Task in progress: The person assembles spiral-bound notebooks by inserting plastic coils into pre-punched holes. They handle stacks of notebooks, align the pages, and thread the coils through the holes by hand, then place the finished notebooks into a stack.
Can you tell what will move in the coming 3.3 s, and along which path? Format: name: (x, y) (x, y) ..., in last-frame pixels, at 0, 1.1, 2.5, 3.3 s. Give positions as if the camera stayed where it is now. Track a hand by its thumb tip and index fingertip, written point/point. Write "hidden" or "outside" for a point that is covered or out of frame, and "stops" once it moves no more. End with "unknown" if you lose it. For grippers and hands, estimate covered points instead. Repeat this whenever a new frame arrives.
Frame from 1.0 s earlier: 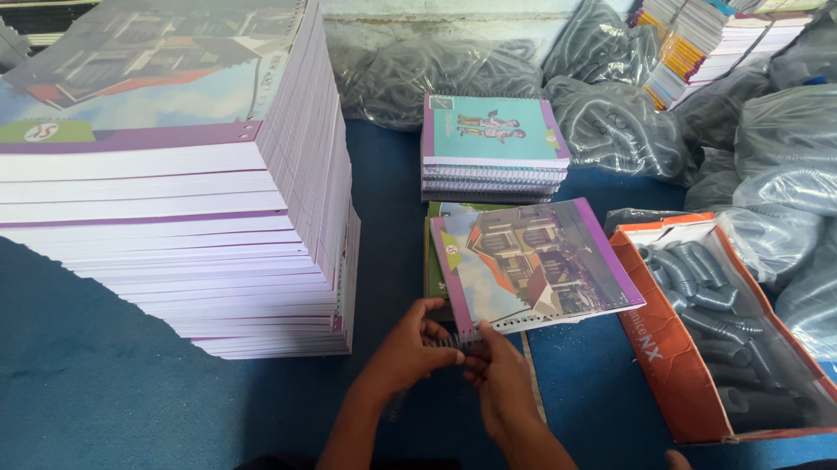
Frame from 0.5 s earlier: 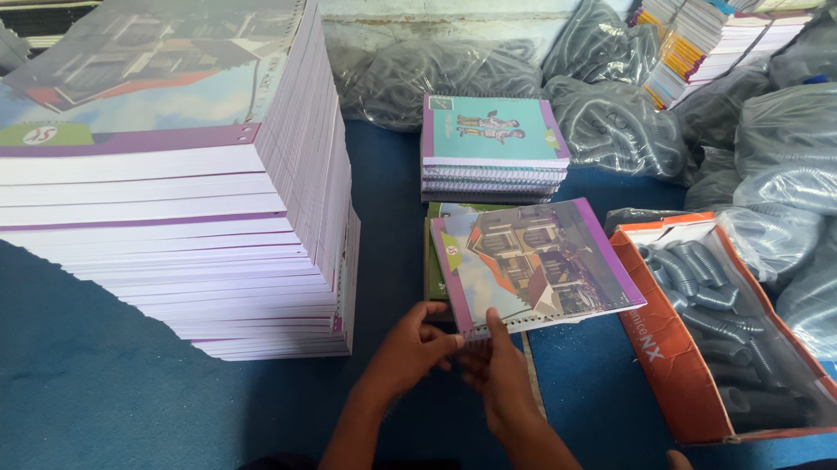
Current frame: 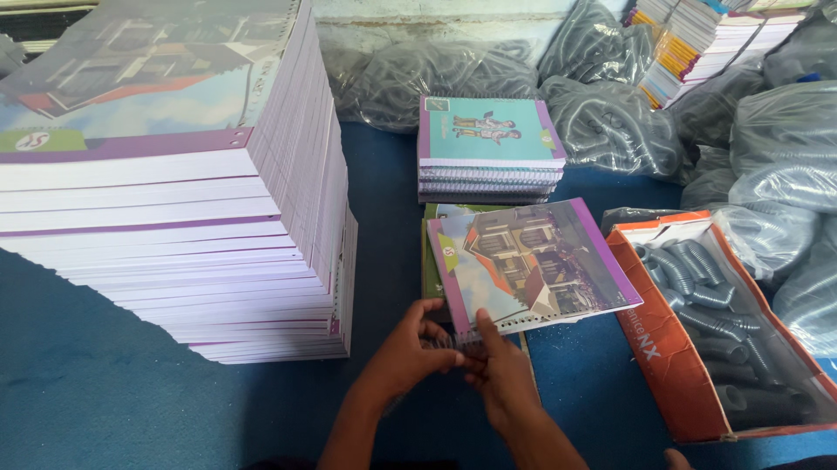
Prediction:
left hand: (457, 356)/(440, 305) (465, 370)/(447, 328) (463, 364)/(454, 340) (468, 360)/(455, 328)
right hand: (484, 316)/(471, 337) (473, 325)/(473, 337) (498, 332)/(480, 340) (498, 341)/(490, 344)

